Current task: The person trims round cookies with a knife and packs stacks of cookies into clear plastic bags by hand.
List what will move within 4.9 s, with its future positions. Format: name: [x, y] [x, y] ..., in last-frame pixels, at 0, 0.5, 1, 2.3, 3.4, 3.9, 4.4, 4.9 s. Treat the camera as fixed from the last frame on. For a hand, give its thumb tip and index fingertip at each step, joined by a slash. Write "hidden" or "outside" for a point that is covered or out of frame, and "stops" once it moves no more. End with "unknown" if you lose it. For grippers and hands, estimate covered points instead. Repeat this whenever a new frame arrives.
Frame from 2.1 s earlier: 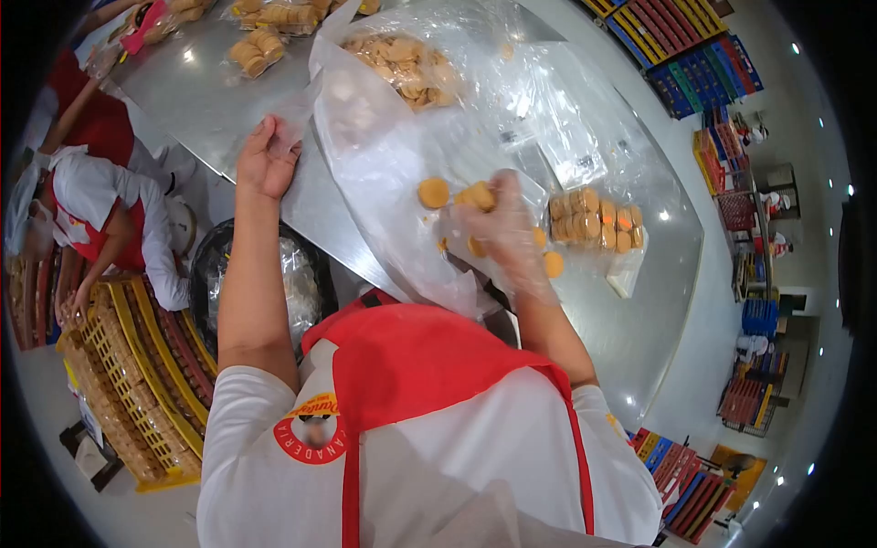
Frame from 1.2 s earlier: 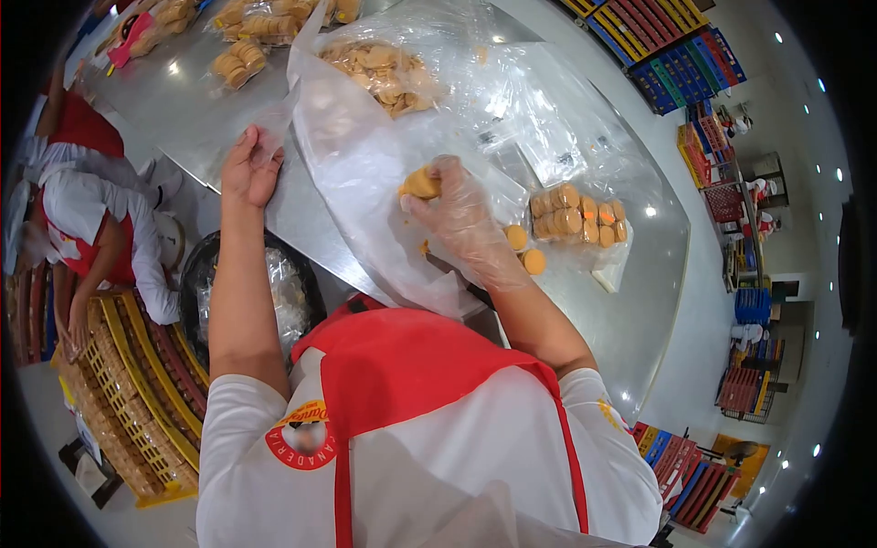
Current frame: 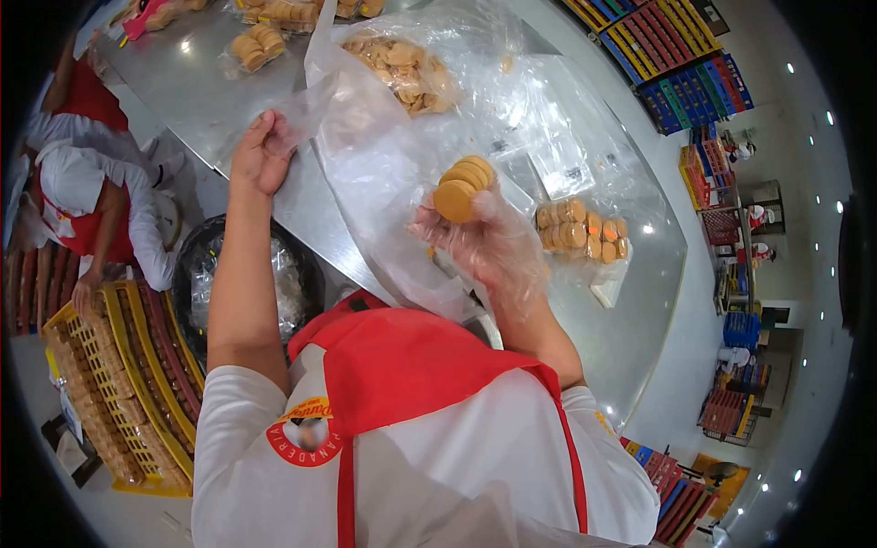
small clear plastic bag: [304, 112] [310, 115] [304, 120] [327, 282] [442, 290] [412, 337] [392, 377] [394, 381]
tall stack of round cookies: [463, 189] [458, 207] [438, 310] [465, 216] [448, 173] [476, 196] [487, 228] [490, 238]
left hand: [266, 116]/[274, 115] [266, 115]/[274, 115] [267, 114]/[275, 117] [322, 194]/[325, 188] [448, 220]/[437, 224] [422, 202]/[416, 214] [443, 262]/[432, 249] [442, 263]/[436, 255]
right hand: [477, 196]/[457, 168] [475, 219]/[444, 192] [433, 335]/[435, 278] [489, 228]/[470, 164] [474, 178]/[441, 179] [504, 199]/[480, 182] [468, 281]/[521, 192] [475, 300]/[531, 199]

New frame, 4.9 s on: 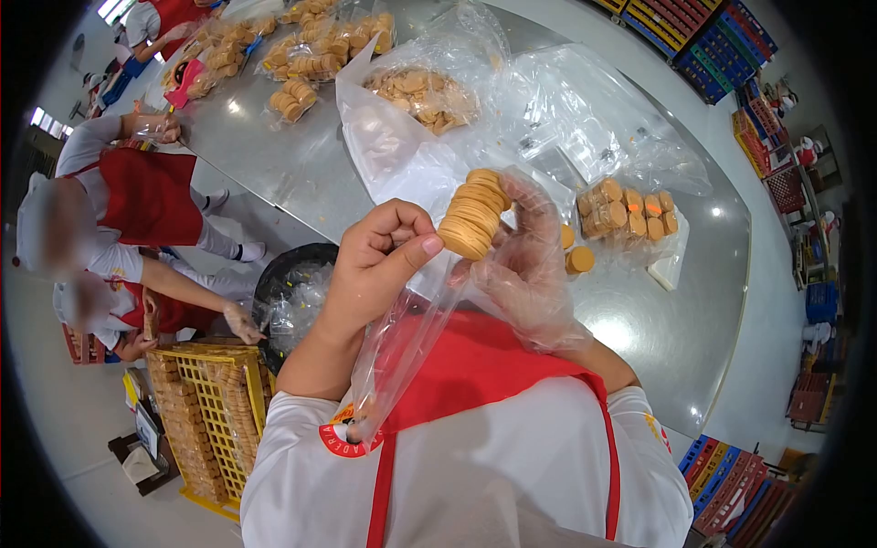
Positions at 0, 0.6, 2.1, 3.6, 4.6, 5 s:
small clear plastic bag: [401, 345] [402, 344] [410, 346] [417, 347] stops
right hand: [471, 270]/[507, 173] [473, 263]/[509, 182] [510, 213]/[514, 179] [478, 234]/[471, 189] [487, 246]/[471, 195] [487, 235]/[468, 195]

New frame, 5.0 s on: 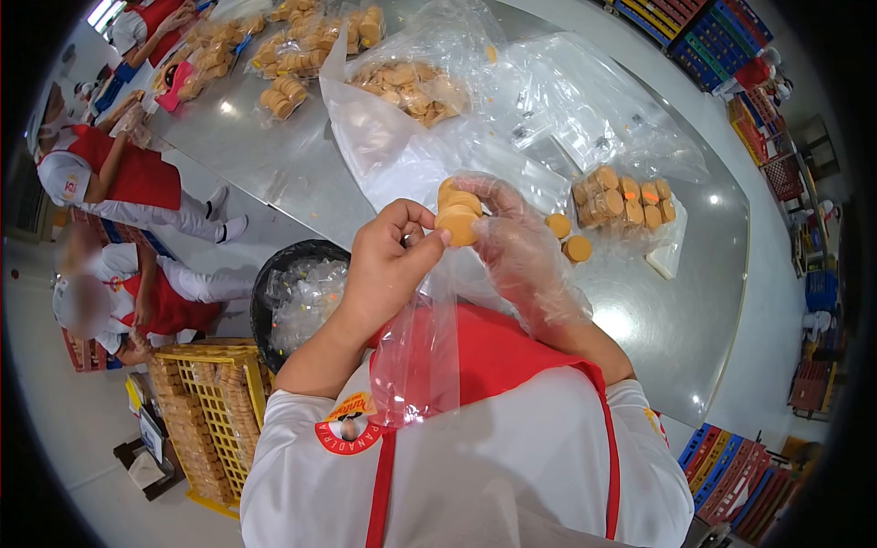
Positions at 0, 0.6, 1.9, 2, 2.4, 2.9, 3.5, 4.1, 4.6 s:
small clear plastic bag: [417, 342] [419, 335] [385, 343] [386, 342] [407, 343] [442, 158] [439, 181] [407, 167] [424, 208]
tall stack of round cookies: [459, 212] [454, 210] [427, 302] [426, 309] [424, 339] [477, 184] [429, 173] [382, 143] [394, 198]
left hand: [443, 237]/[433, 227] [439, 228]/[433, 222] [433, 275]/[429, 233] [443, 282]/[443, 240] [465, 290]/[472, 244] [478, 228]/[381, 84] [456, 206]/[388, 115] [420, 196]/[433, 141] [348, 188]/[368, 139]
right hand: [479, 227]/[459, 186] [460, 226]/[455, 182] [466, 311]/[402, 274] [461, 315]/[406, 288] [457, 354]/[396, 308] [493, 227]/[488, 128] [466, 190]/[450, 124] [397, 200]/[425, 102] [416, 218]/[405, 147]

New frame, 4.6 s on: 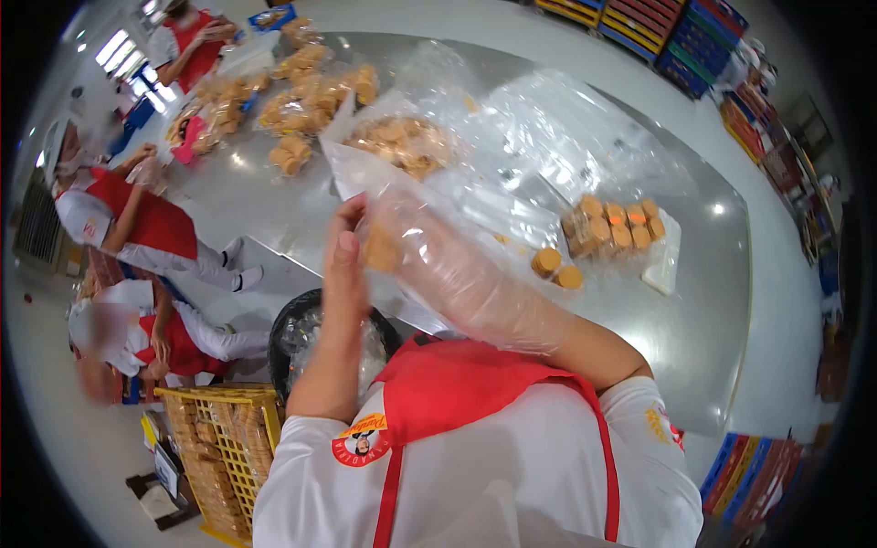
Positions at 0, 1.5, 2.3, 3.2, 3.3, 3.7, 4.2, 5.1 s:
small clear plastic bag: [408, 253] [366, 302] [375, 308] [439, 324] [440, 325] [436, 321] [431, 321] [439, 326]
tall stack of round cookies: [382, 247] [345, 297] [350, 300] [405, 301] [407, 301] [397, 300] [394, 298] [408, 303]
short stack of round cookies: [501, 270] [501, 270] [493, 270] [427, 250] [422, 257] [407, 258] [400, 255] [414, 264]
black-handled knife: hidden [473, 283] [473, 283] [475, 288] [476, 288] [477, 290] [522, 297] [478, 269]
left hand: [343, 240]/[362, 196] [293, 281]/[333, 267] [305, 277]/[345, 272] [424, 304]/[424, 286] [426, 303]/[425, 289] [419, 298]/[410, 282] [411, 295]/[406, 283] [430, 308]/[418, 290]
right hand: [400, 262]/[385, 204] [510, 269]/[510, 265] [490, 269]/[499, 260] [437, 256]/[437, 255] [434, 262]/[434, 263] [493, 291]/[496, 279] [536, 313]/[534, 305] [511, 292]/[501, 278]

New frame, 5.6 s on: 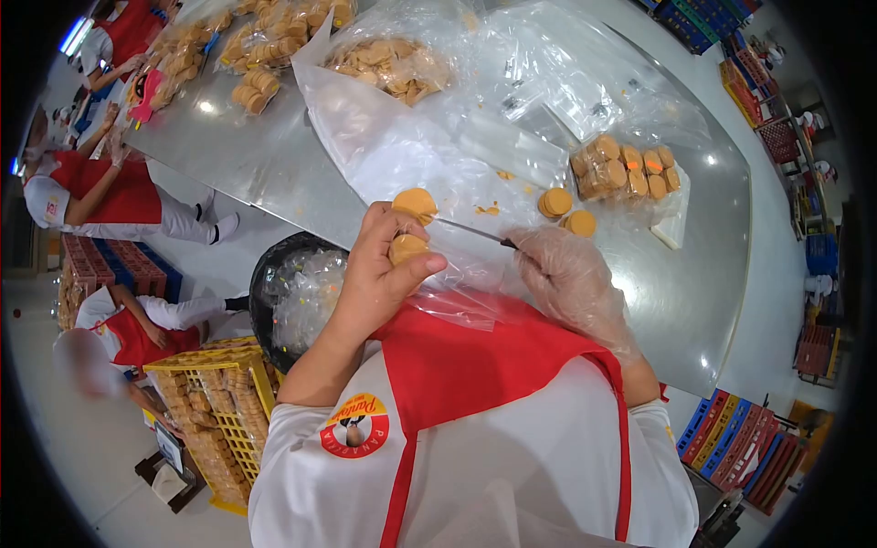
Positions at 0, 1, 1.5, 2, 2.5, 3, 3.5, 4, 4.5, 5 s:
black-handled knife: [491, 237] [501, 215] [492, 240] [493, 241] [501, 237] [500, 229] [498, 232] [508, 218] [510, 226] [500, 240]
left hand: [439, 260]/[421, 238] [440, 256]/[424, 240] [442, 257]/[424, 240] [443, 262]/[426, 241] [446, 263]/[429, 242] [443, 262]/[429, 240] [447, 261]/[432, 239] [446, 265]/[428, 243] [454, 273]/[428, 245] [452, 273]/[428, 247]
right hand: [527, 258]/[512, 240] [535, 239]/[522, 220] [531, 258]/[515, 242] [530, 259]/[519, 241] [538, 255]/[522, 236] [533, 244]/[523, 228] [529, 248]/[520, 233] [543, 245]/[534, 225] [545, 261]/[535, 242] [536, 265]/[529, 253]

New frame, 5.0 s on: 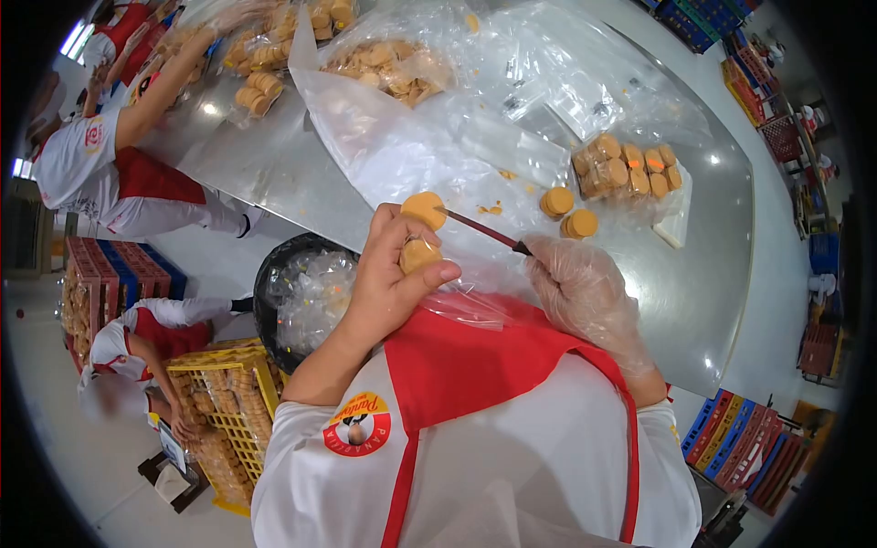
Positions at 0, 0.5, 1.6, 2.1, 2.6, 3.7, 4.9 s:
small clear plastic bag: [456, 289] [469, 291] [477, 292] [463, 285] [474, 291] [481, 285] [477, 270]
tall stack of round cookies: [419, 259] [434, 259] [439, 258] [421, 253] [431, 257] [435, 255] [411, 245]
short stack of round cookies: [423, 211] [443, 212] [444, 206] [428, 202] [439, 206] [447, 198] [451, 258]
black-handled knife: [502, 238] [493, 172] [466, 175] [493, 233] [510, 226] hidden [469, 173]
left hand: [454, 271]/[430, 245] [465, 280]/[446, 246] [466, 282]/[450, 250] [455, 268]/[435, 239] [457, 272]/[441, 246] [459, 259]/[450, 236] [440, 321]/[418, 213]
right hand: [537, 262]/[530, 251] [530, 202]/[521, 190] [457, 211]/[451, 206] [532, 248]/[515, 231] [547, 245]/[535, 228] [457, 206]/[447, 178] [481, 260]/[446, 248]

